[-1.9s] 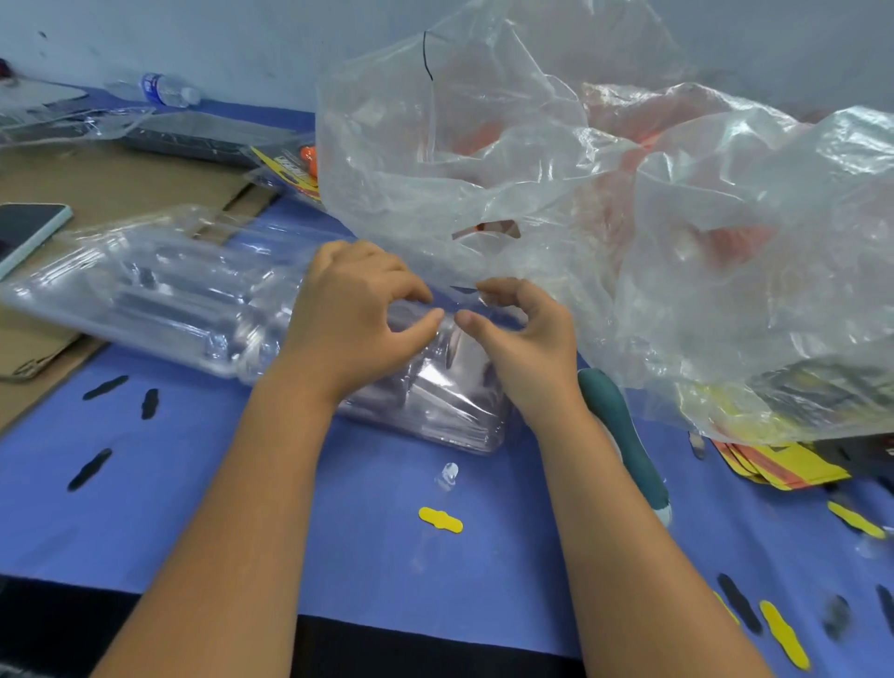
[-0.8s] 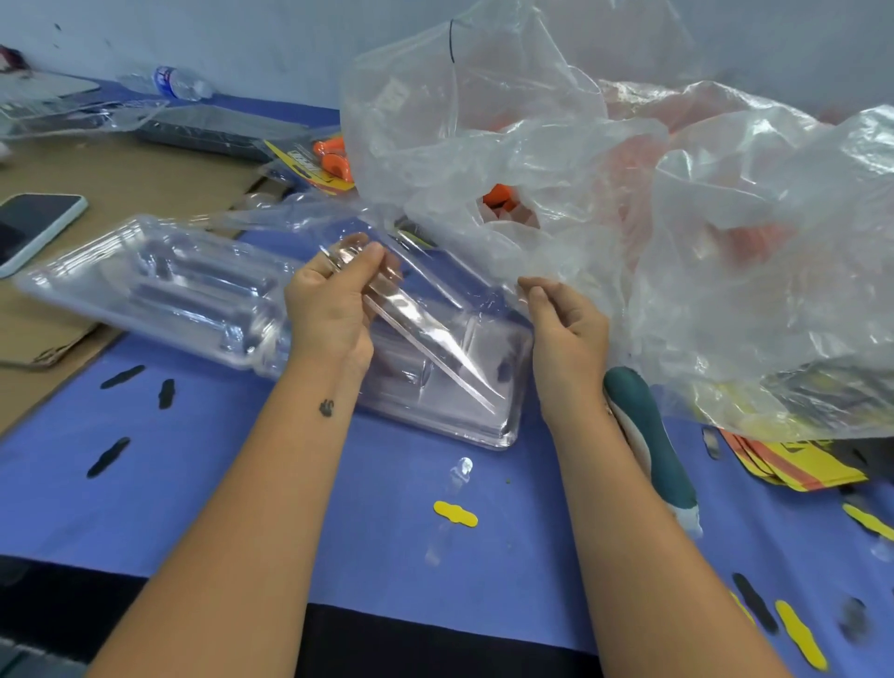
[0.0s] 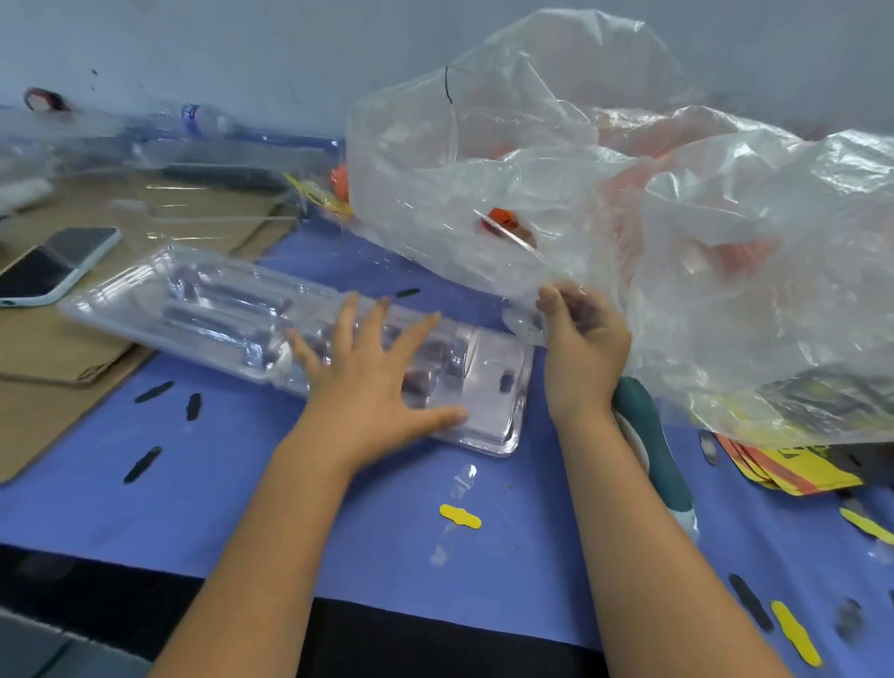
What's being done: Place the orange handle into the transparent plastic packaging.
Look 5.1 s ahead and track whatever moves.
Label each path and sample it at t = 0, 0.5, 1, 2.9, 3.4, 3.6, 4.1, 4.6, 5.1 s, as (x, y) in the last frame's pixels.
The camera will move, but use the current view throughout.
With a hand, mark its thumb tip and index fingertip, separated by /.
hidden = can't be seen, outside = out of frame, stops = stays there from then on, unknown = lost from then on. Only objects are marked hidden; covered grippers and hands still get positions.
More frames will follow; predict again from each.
clear plastic clamshell package: (335, 217) (408, 313) (393, 354) (360, 361) (363, 366) (364, 367) (372, 371) stops
stack of clear plastic clamshells: (291, 350) (346, 277) (319, 264) stops
orange handlebar grip: hidden hidden hidden hidden hidden hidden (552, 261) (564, 324) (520, 326)
left hand: (465, 403)/(431, 313) (447, 342)/(415, 301) (475, 435)/(450, 443) (497, 313)/(495, 295) (493, 319)/(494, 317) (491, 321)/(493, 317) (463, 312)/(480, 279) (500, 304)/(507, 283) (465, 296)/(481, 316)
right hand: (547, 289)/(550, 287) (626, 320)/(635, 327) (599, 351)/(622, 348) unknown

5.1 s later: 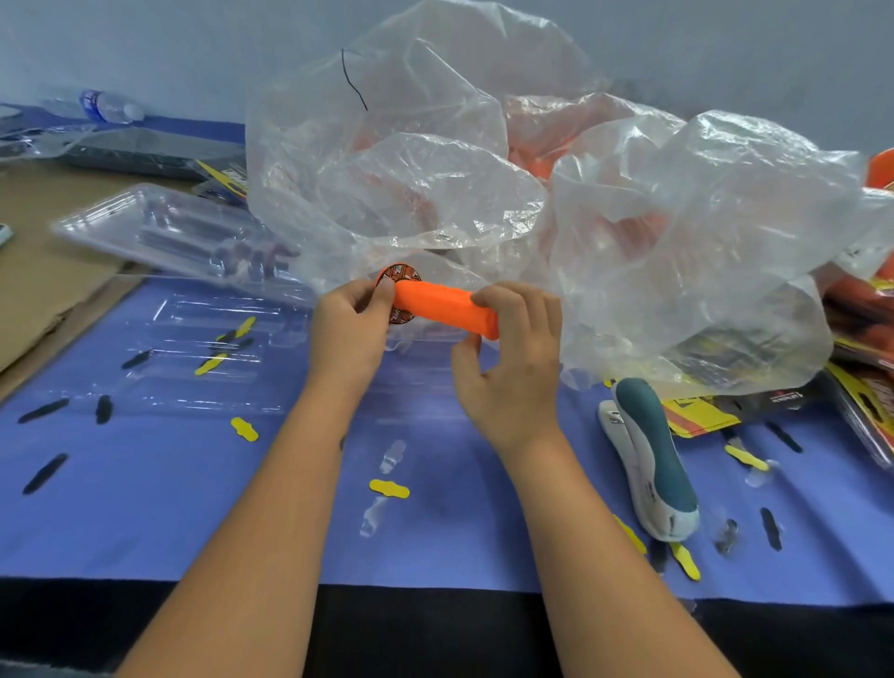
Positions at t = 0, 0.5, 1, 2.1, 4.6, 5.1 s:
orange handlebar grip: (440, 303) (465, 295) (494, 289) (422, 305) (375, 323) (375, 323)
left hand: (388, 279)/(404, 296) (434, 274)/(431, 263) (471, 289)/(462, 276) (334, 272)/(367, 263) (590, 317)/(593, 259) (579, 309)/(583, 255)
right hand: (478, 332)/(477, 298) (469, 329)/(480, 301) (493, 311)/(508, 285) (457, 324)/(449, 287) unknown

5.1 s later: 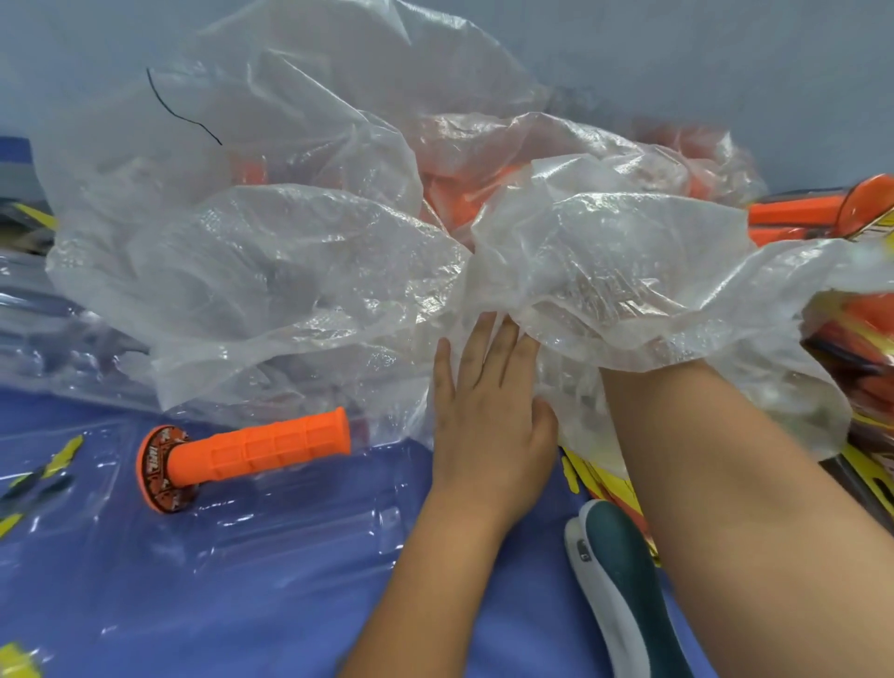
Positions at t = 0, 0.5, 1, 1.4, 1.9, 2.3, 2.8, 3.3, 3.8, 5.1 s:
clear plastic clamshell package: (126, 503) (126, 503) (126, 503) (133, 507) (131, 510) outside stops
orange handlebar grip: hidden hidden (598, 463) (370, 421) (351, 420) (298, 413) (308, 403) (382, 366) (354, 392) (337, 472)
left hand: (531, 396)/(532, 319) (527, 415)/(540, 325) (347, 474)/(392, 420) (310, 485)/(300, 395) (322, 451)/(317, 376) (297, 435)/(189, 345) (291, 433)/(251, 381) (320, 487)/(245, 370) (351, 544)/(296, 404) (280, 457)/(305, 432)

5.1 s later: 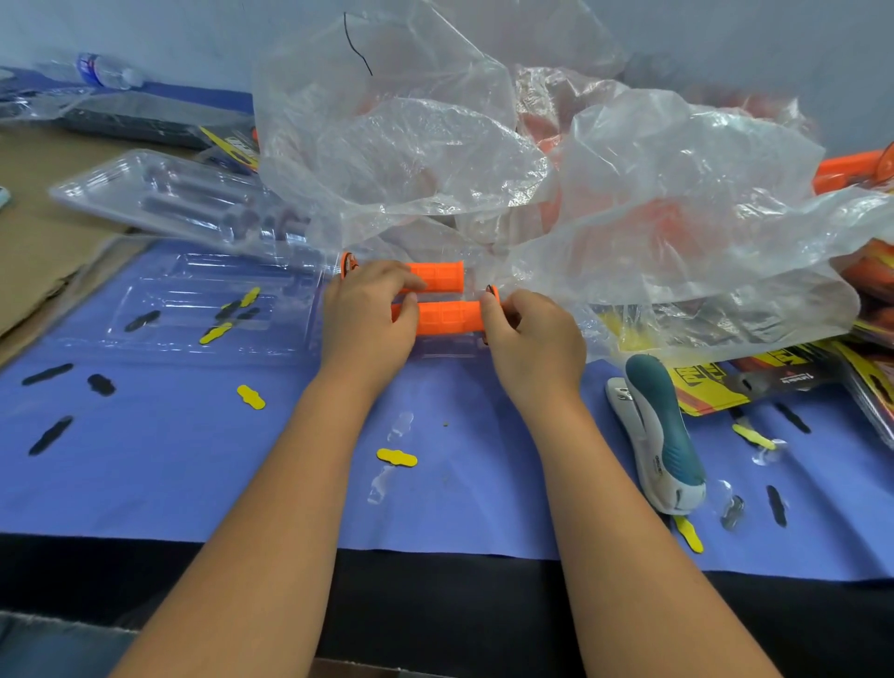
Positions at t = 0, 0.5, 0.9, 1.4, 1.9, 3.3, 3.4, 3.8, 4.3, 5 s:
clear plastic clamshell package: (314, 308) (314, 308) (314, 308) (314, 308) (314, 308) (306, 327) (294, 326) (289, 320) (285, 328) (301, 320)
orange handlebar grip: (409, 275) (409, 275) (409, 275) (401, 278) (403, 272) (375, 297) (358, 299) (387, 279) stops
orange handlebar grip: (444, 317) (435, 320) (439, 316) (429, 316) (440, 312) (453, 327) (442, 324) (407, 340) (404, 331) (421, 325)
left hand: (409, 298)/(421, 290) (389, 284)/(418, 273) (302, 244)/(373, 242) (394, 279)/(402, 257) (445, 319)/(445, 289) (464, 328)/(461, 311) (453, 325)/(449, 299) (442, 308)/(471, 305) (470, 335)/(467, 290) (434, 273)/(451, 266)
right hand: (494, 288)/(506, 335) (484, 287)/(496, 338) (497, 283)/(507, 333) (475, 333)/(486, 338) (481, 310)/(490, 327) (550, 301)/(541, 319) (556, 298)/(543, 311) (555, 282)/(541, 274) (490, 318)/(498, 330) (513, 309)/(513, 308)

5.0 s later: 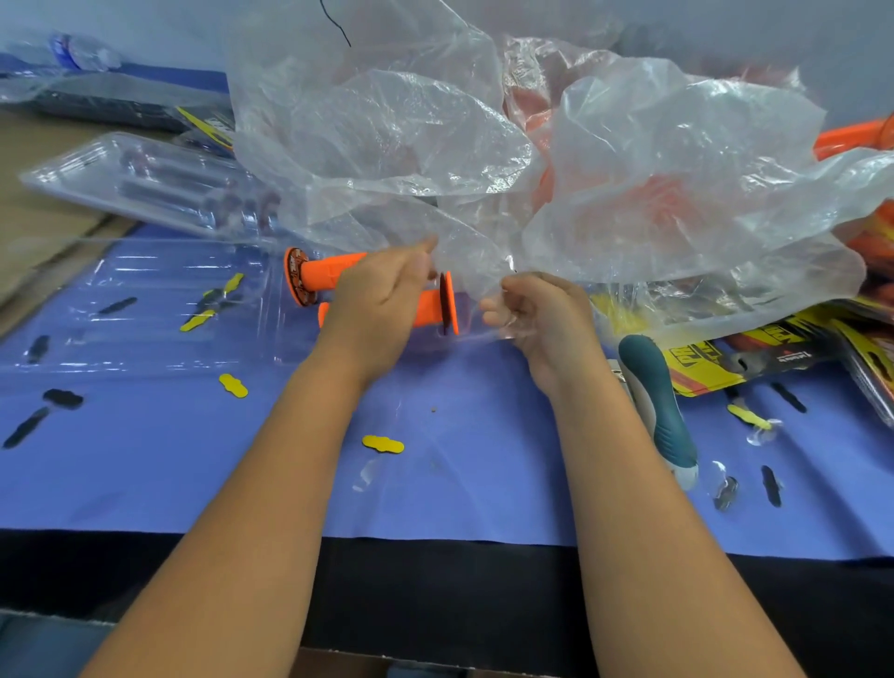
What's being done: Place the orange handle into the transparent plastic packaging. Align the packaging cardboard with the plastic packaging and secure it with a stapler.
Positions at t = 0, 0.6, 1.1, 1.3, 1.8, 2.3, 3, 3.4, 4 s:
clear plastic clamshell package: (277, 303) (292, 294) (273, 296) stops
orange handlebar grip: (405, 308) (382, 305) (367, 308) (367, 308) (403, 319) stops
black and yellow packaging card: hidden hidden hidden hidden (809, 338) (752, 354) (772, 347) (824, 257) (554, 155)
teal and white stapler: (658, 410) (658, 410) (658, 410) (658, 410) (689, 477) (585, 356) (578, 363) stops
left hand: (418, 254)/(438, 247) (460, 327)/(473, 255) (472, 335)/(460, 276) (480, 339)/(485, 275) (742, 398)/(775, 344) (640, 324)/(665, 279) (703, 348)/(693, 356) (721, 225)/(702, 238) (457, 222)/(452, 227)
right hand: (503, 290)/(503, 290) (519, 285)/(516, 273) (516, 289)/(526, 314) (614, 252)/(642, 294) (706, 393)/(677, 379) (734, 372)/(720, 361) (744, 339)/(750, 342) (843, 206)/(854, 224) (640, 108)/(642, 78)

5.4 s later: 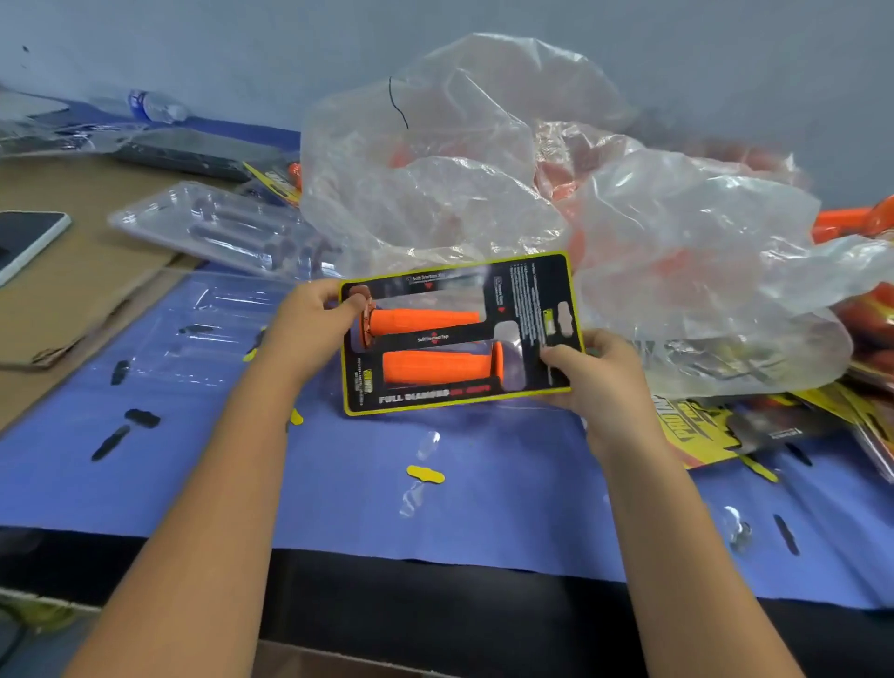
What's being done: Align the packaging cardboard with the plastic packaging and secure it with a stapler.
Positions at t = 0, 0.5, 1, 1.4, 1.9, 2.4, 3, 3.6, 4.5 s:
clear plastic clamshell package: (321, 343) (321, 343) (320, 367) (330, 365) (363, 334) (338, 332) (348, 330) (477, 353) (504, 246)
orange handlebar grip: (416, 320) (416, 320) (416, 320) (416, 320) (440, 316) (427, 314) (436, 315) (446, 317) (491, 243)
orange handlebar grip: (444, 366) (444, 366) (444, 366) (444, 366) (442, 359) (439, 361) (450, 360) (475, 366) (538, 289)
black and yellow packaging card: (461, 335) (438, 373) (456, 360) (456, 359) (472, 353) (455, 351) (463, 350) (484, 353) (511, 248)
left hand: (362, 295)/(372, 305) (360, 291)/(367, 306) (351, 298)/(354, 291) (366, 303)/(370, 291) (422, 362)/(394, 284) (266, 293)/(237, 283) (185, 322)/(171, 317) (469, 417)/(491, 335) (417, 247)/(446, 248)
right hand: (545, 357)/(544, 348) (546, 332)/(541, 333) (530, 331)/(559, 269) (542, 329)/(552, 289) (529, 345)/(540, 353) (532, 339)/(525, 337) (532, 351)/(532, 337) (545, 352)/(519, 340) (550, 329)/(538, 338)

